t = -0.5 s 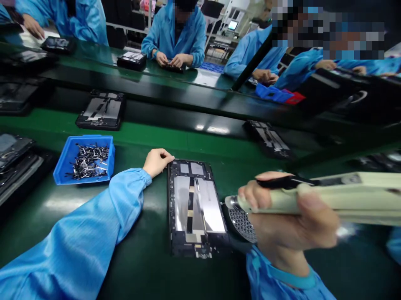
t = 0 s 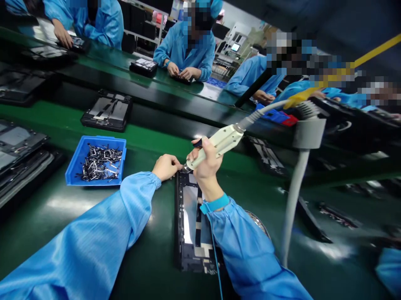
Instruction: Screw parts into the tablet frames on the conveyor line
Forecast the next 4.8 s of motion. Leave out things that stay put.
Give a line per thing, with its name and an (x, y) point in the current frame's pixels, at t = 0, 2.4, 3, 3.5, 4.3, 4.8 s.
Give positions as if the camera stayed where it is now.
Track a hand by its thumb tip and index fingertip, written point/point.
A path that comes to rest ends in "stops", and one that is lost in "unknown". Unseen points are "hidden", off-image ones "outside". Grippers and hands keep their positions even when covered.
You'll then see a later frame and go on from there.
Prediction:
cream electric screwdriver: (216, 146) (379, 257) (393, 262) (369, 253) (368, 274) (359, 264)
black tablet frame: (197, 221) (216, 131) (238, 139) stops
black tablet frame: (266, 155) (266, 155) (266, 155) (266, 155) (251, 144) (229, 146)
left hand: (180, 167)/(178, 170) (181, 151)/(183, 146) (196, 169)/(190, 164) (194, 170)/(190, 164) (235, 145)/(222, 144) (203, 139)/(196, 131)
right hand: (203, 136)/(194, 142) (376, 250)/(311, 219) (363, 248)/(313, 231) (342, 241)/(299, 226) (346, 262)/(290, 236) (338, 248)/(300, 230)

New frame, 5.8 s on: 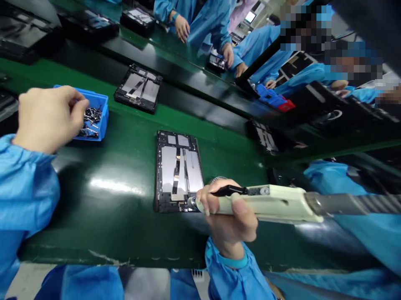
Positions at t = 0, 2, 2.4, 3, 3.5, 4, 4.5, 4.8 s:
cream electric screwdriver: (263, 203) hidden (323, 168) (274, 126) (199, 97) (187, 99) (192, 103) (183, 97)
left hand: (89, 99)/(80, 107) (164, 121)/(155, 121) (155, 122)/(153, 125) (157, 134)/(158, 137) (159, 132)/(160, 134) (160, 133)/(160, 136) (159, 129)/(158, 133) (162, 123)/(152, 127)

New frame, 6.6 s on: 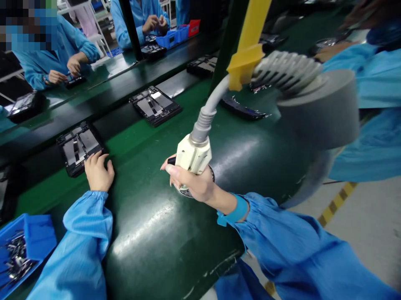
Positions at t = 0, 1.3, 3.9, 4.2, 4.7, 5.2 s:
cream electric screwdriver: (192, 158) (249, 156) (188, 174) (196, 159) (192, 158) (208, 162)
black tablet frame: (81, 148) (27, 174) stops
black tablet frame: (155, 104) (122, 137) (140, 210) stops
small black and silver part: hidden hidden (145, 209) (130, 203) (104, 194) (98, 181)
left hand: (110, 160)/(109, 155) (110, 142)/(109, 144) (145, 205)/(141, 210) (125, 203)/(126, 205) (104, 192)/(96, 193) (94, 184)/(96, 186)
right hand: (161, 167)/(175, 180) (216, 158)/(199, 159) (144, 190)/(147, 189) (166, 164)/(173, 172) (163, 166)/(170, 172) (174, 162)/(171, 165)

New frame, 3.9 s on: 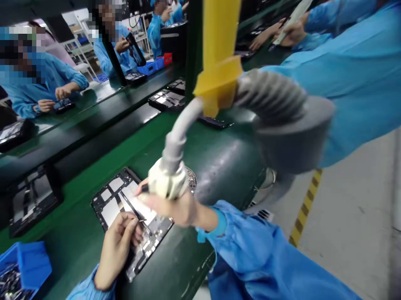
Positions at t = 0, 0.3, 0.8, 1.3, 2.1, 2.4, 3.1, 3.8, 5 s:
cream electric screwdriver: (168, 182) (171, 170) (166, 168) (106, 199) (33, 203) (44, 202) (46, 201) (69, 215) (171, 129)
black tablet frame: (132, 218) (132, 218) (132, 218) (132, 218) (132, 218) (132, 218) (132, 218) (136, 226) (77, 173)
small black and silver part: (139, 221) (125, 217) (99, 213) (92, 201) (105, 200) (104, 199) (103, 201) hidden hidden
left hand: (138, 216)/(136, 223) (120, 217)/(121, 221) (99, 210)/(92, 213) (89, 205)/(91, 207) (104, 200)/(104, 204) (104, 201)/(104, 205) (102, 203)/(104, 206) (88, 205)/(88, 203) (194, 202)/(178, 167)
right hand: (134, 198)/(138, 198) (152, 176)/(159, 182) (150, 178)/(156, 182) (155, 173)/(155, 176) (39, 199)/(57, 200) (47, 198)/(61, 198) (45, 202)/(63, 204) (43, 231)/(73, 234) (162, 145)/(176, 137)

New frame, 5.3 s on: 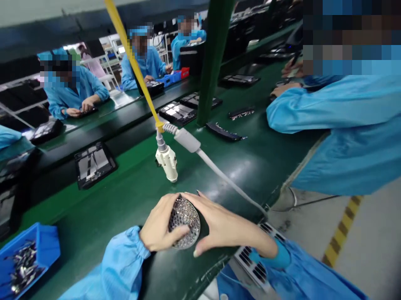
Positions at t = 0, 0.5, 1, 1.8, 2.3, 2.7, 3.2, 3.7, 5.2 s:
round perforated metal screw tray: (184, 222) (156, 258) (146, 249) (145, 252) (139, 255) (146, 250) (147, 249) (146, 251) (147, 239)
left hand: (188, 227)/(182, 193) (144, 236)/(156, 212) (128, 228)/(153, 210) (130, 224)/(156, 211) (133, 223)/(156, 212) (131, 223)/(156, 212) (131, 222)/(156, 212) (132, 222)/(156, 213) (108, 216)/(131, 209)
right hand: (187, 244)/(177, 189) (167, 288)/(155, 217) outside/(144, 251) (176, 258)/(165, 249) (148, 236)/(145, 245) outside/(151, 263) outside/(149, 260) outside/(148, 257) (161, 269)/(143, 227)

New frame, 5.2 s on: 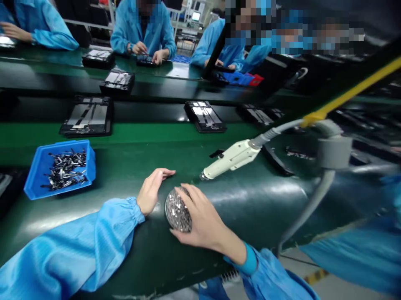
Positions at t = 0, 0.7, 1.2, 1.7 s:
round perforated metal screw tray: (180, 209) (190, 219) (194, 218) (191, 211)
left hand: (162, 171)/(173, 176) (199, 219)/(196, 188) (193, 211)/(195, 186) (195, 211)/(190, 180)
right hand: (176, 238)/(176, 197) (181, 242)/(187, 190) (184, 244)/(191, 190) (223, 184)/(237, 168)

